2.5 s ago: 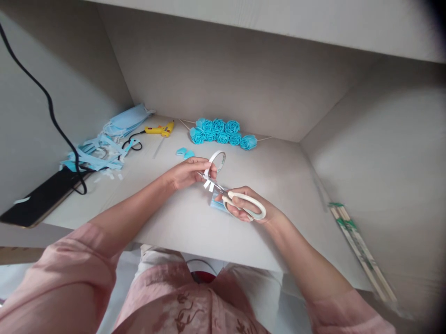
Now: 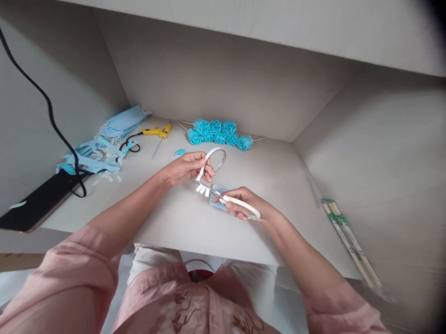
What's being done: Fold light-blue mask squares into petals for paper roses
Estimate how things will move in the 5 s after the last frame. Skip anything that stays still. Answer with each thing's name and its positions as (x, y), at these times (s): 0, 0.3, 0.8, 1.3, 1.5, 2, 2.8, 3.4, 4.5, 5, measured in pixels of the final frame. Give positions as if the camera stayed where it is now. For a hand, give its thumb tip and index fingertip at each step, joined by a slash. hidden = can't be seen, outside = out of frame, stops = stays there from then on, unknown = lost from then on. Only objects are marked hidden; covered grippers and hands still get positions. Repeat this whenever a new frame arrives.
white-handled scissors: (227, 199) (234, 198) (241, 188) (237, 192) (237, 191) (238, 191) (237, 190) (232, 199) (229, 203) (347, 230)
thin white tape roll: (215, 161) (204, 152) (208, 154) (213, 158) (214, 160) (222, 164) (221, 160) (217, 169) (208, 154) (248, 168)
left hand: (209, 162)/(208, 166) (201, 150)/(203, 154) (207, 159)/(213, 149) (209, 161)/(219, 153) (208, 159)/(218, 153) (213, 168)/(225, 163) (211, 168)/(224, 159) (213, 169)/(213, 176) (209, 157)/(209, 164) (242, 177)/(243, 178)
right hand: (220, 206)/(213, 205) (240, 206)/(219, 200) (239, 189)/(225, 188) (243, 194)/(221, 197) (243, 192)/(222, 195) (242, 189)/(221, 193) (240, 187)/(222, 194) (231, 203)/(218, 206) (222, 218)/(210, 203) (377, 242)/(321, 224)

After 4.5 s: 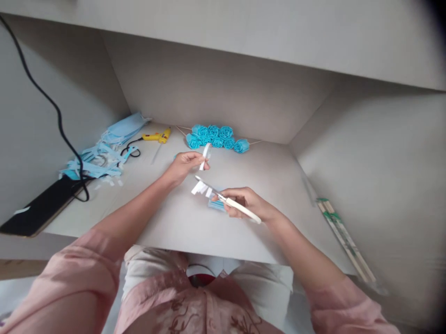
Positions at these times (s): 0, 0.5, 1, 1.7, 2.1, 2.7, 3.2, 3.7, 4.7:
white-handled scissors: (227, 201) (339, 222) (323, 213) (253, 215) stops
thin white tape roll: (206, 155) (243, 167) (301, 203) stops
left hand: (208, 158)/(208, 165) (239, 177)/(240, 178) (281, 239)/(284, 244) (191, 163)/(191, 149) (191, 162)/(192, 155) (186, 156)/(187, 150) (219, 190)/(223, 187) (222, 212)/(221, 212) (216, 176)/(218, 177)
right hand: (221, 216)/(209, 202) (365, 232)/(315, 218) (332, 219)/(309, 219) (270, 206)/(263, 203) (271, 204)/(263, 203) (272, 205)/(262, 204) (238, 197)/(233, 193) (234, 215)/(234, 213) (225, 191)/(227, 190)

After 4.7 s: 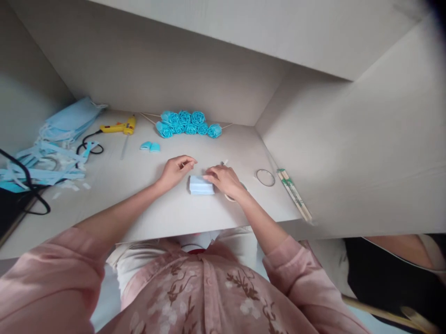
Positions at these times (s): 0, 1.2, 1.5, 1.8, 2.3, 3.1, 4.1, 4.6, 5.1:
light-blue mask square: (201, 182) (191, 156) (192, 158) (195, 158) (198, 158) (200, 162) (195, 157) (196, 158) (197, 160)
left hand: (195, 164)/(196, 165) (194, 157)/(193, 162) (195, 158)/(194, 162) (198, 160)/(196, 168) (200, 166)/(197, 168) (198, 163)/(194, 169) (196, 159)/(193, 167) (199, 164)/(192, 172) (201, 167)/(194, 176)
right hand: (204, 177)/(206, 175) (211, 163)/(206, 154) (205, 164)/(201, 162) (206, 165)/(206, 166) (209, 163)/(208, 154) (202, 169)/(201, 154) (205, 169)/(199, 156) (200, 170)/(198, 171) (203, 166)/(202, 167)

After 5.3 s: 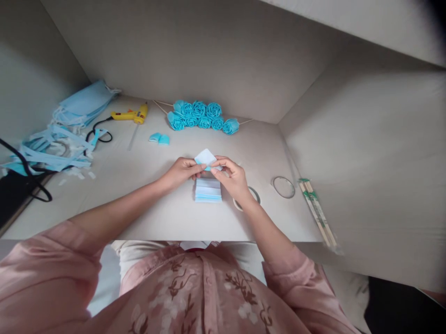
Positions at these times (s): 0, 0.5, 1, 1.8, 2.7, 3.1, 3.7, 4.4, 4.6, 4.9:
light-blue mask square: (206, 160) (204, 160) (205, 159) (209, 162) (213, 165) (211, 173) (212, 176) (209, 173) stops
right hand: (211, 171)/(211, 167) (208, 177)/(204, 162) (210, 173)/(207, 174) (212, 168)/(214, 155) (212, 167)/(211, 157) (214, 168)/(214, 167) (211, 169)/(212, 169) (218, 171)/(210, 171) (218, 171)/(210, 171) (217, 169)/(210, 164)

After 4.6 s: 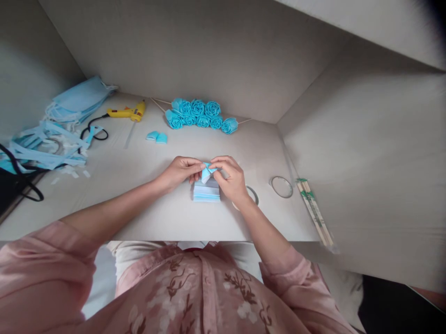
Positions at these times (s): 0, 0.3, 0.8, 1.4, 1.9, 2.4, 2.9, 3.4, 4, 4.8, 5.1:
light-blue mask square: (208, 172) (207, 171) (211, 168) (210, 166) (212, 168) (210, 166) (210, 168) (208, 169) (205, 164) (212, 164) (212, 164)
right hand: (217, 170)/(208, 170) (216, 168)/(209, 163) (209, 167)/(212, 173) (212, 166)/(213, 170) (219, 161)/(215, 172) (211, 167)/(214, 172) (208, 170)/(212, 174) (209, 168)/(211, 174) (212, 166)/(210, 168) stops

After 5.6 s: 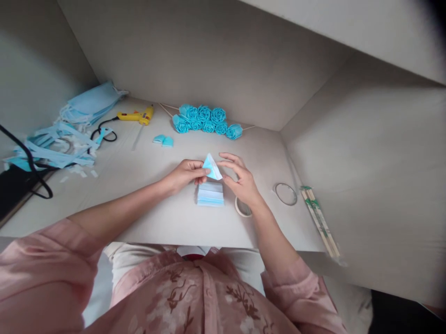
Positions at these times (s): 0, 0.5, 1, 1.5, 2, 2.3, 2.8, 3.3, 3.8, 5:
light-blue mask square: (212, 168) (211, 166) (212, 169) (213, 170) (213, 176) (213, 177) (213, 178) (214, 177) (212, 175) (210, 174)
left hand: (213, 172)/(206, 178) (213, 173)/(205, 179) (211, 177)/(203, 182) (215, 177)/(207, 180) (214, 182)/(206, 184) (214, 182)/(206, 184) (215, 181)/(207, 183) (217, 180)/(208, 182) (217, 177)/(209, 179) (214, 177)/(207, 180)
right hand: (222, 174)/(215, 165) (215, 176)/(214, 177) (213, 177)/(215, 160) (213, 176)/(211, 162) (214, 175)/(212, 170) (214, 175)/(214, 173) (217, 173)/(213, 175) (223, 174)/(210, 174) (222, 172)/(213, 166) (216, 175)/(212, 164)

